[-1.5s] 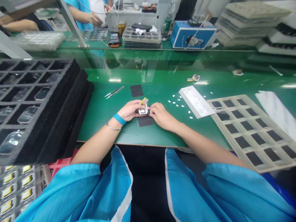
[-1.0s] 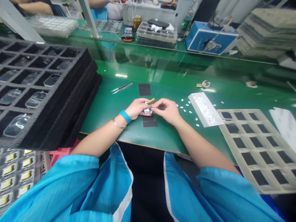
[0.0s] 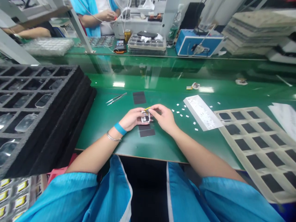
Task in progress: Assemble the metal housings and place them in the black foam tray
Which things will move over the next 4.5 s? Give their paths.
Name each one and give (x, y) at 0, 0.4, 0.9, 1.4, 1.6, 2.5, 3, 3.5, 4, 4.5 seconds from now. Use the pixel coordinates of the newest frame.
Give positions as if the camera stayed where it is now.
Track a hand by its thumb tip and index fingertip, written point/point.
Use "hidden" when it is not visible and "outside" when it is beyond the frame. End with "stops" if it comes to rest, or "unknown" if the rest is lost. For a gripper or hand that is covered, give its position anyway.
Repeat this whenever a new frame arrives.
metal watch housing with yellow battery: (146, 117) (144, 115) (146, 114) (124, 122) (20, 124) hidden hidden hidden hidden hidden
metal watch housing with yellow battery: (196, 86) (196, 86) (196, 86) (196, 86) (196, 86) hidden hidden (150, 110) (145, 110) (148, 111)
left hand: (147, 116)/(148, 112) (145, 114)/(148, 109) (149, 118)/(150, 111) (121, 123)/(131, 108) (22, 138)/(29, 102) outside outside (153, 117)/(151, 101) (147, 113)/(145, 103) (149, 117)/(143, 103)
right hand: (149, 110)/(150, 111) (146, 115)/(143, 117) (144, 119)/(144, 108) (151, 114)/(152, 100) (152, 112)/(152, 103) unknown

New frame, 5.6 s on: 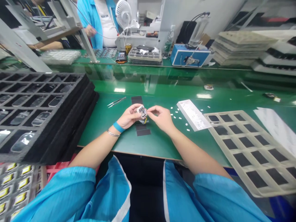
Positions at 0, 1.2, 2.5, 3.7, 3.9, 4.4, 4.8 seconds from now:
metal watch housing with yellow battery: (142, 112) (144, 115) (139, 119) (139, 121) (140, 122) (142, 120) (143, 118)
left hand: (143, 115)/(142, 107) (144, 115)/(146, 110) (142, 117)/(142, 115) (144, 118)/(143, 116) (144, 118)/(144, 116) (144, 117)/(145, 115) (147, 121)/(147, 114)
right hand: (146, 113)/(146, 113) (149, 111)/(149, 106) (146, 124)/(146, 127) (144, 121)/(145, 116) (144, 121)/(145, 117) (145, 114)/(146, 113) (145, 113)/(144, 112)

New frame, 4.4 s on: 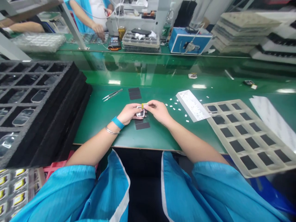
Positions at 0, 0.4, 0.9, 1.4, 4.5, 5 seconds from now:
metal watch housing with yellow battery: (141, 113) (142, 111) (140, 112) (141, 106) hidden hidden
metal watch housing with yellow battery: (192, 76) (192, 76) (192, 76) (192, 76) (180, 68) (142, 102)
left hand: (143, 110)/(144, 107) (146, 114)/(146, 106) (145, 110)/(145, 107) (141, 105)/(144, 100) unknown
right hand: (144, 107)/(145, 106) (144, 106)/(142, 105) (143, 106)/(141, 105) (143, 107)/(138, 108) (172, 71)/(175, 67) (143, 98)/(141, 101)

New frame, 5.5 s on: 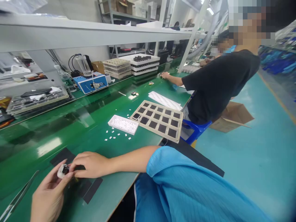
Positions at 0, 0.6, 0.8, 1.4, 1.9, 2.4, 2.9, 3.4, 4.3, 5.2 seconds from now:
metal watch housing with yellow battery: (64, 170) (64, 172) (66, 170) (66, 171) (61, 175) (64, 175) (65, 171) (66, 176) (73, 185) (73, 183)
left hand: (73, 171)/(65, 160) (76, 171)/(64, 162) (77, 170)/(67, 161) (75, 172)/(67, 161) (59, 181)/(62, 161) (71, 179)/(61, 167) (64, 179)/(62, 165) (66, 177)/(67, 164) (72, 182)/(70, 179) (77, 175)/(73, 173)
right hand: (70, 176)/(69, 172) (71, 175)/(71, 173) (73, 174)/(74, 174) (74, 171)/(74, 174) (95, 136)/(94, 137) (75, 167)/(76, 171) (74, 179)/(74, 170) (70, 170)/(71, 157) (89, 180)/(88, 182) (73, 182)/(79, 175)

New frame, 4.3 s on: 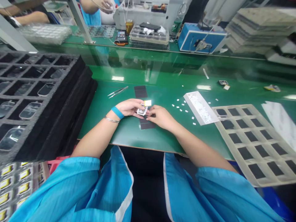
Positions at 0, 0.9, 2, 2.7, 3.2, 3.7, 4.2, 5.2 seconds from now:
metal watch housing with yellow battery: (142, 111) (146, 110) (146, 109) (145, 108) (145, 109) (145, 109) (145, 109) (147, 108)
left hand: (146, 109)/(145, 106) (149, 108)/(148, 105) (149, 106)/(149, 103) (149, 106)/(148, 104) (149, 106)/(148, 103) (150, 106)/(149, 103) (150, 106)/(149, 103) (151, 108)/(151, 104)
right hand: (148, 118)/(147, 118) (149, 110)/(152, 109) (150, 108)/(151, 107) (148, 108)/(152, 104) (148, 109)/(152, 105) (149, 107)/(155, 101) (149, 109)/(153, 104) (152, 102)/(151, 102)

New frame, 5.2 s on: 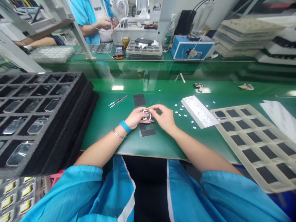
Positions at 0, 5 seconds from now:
dark metal watch housing with yellow battery: (198, 85) (147, 109)
left hand: (150, 115)/(149, 112) (124, 117)/(127, 109)
right hand: (150, 110)/(149, 110) (150, 110)/(157, 90)

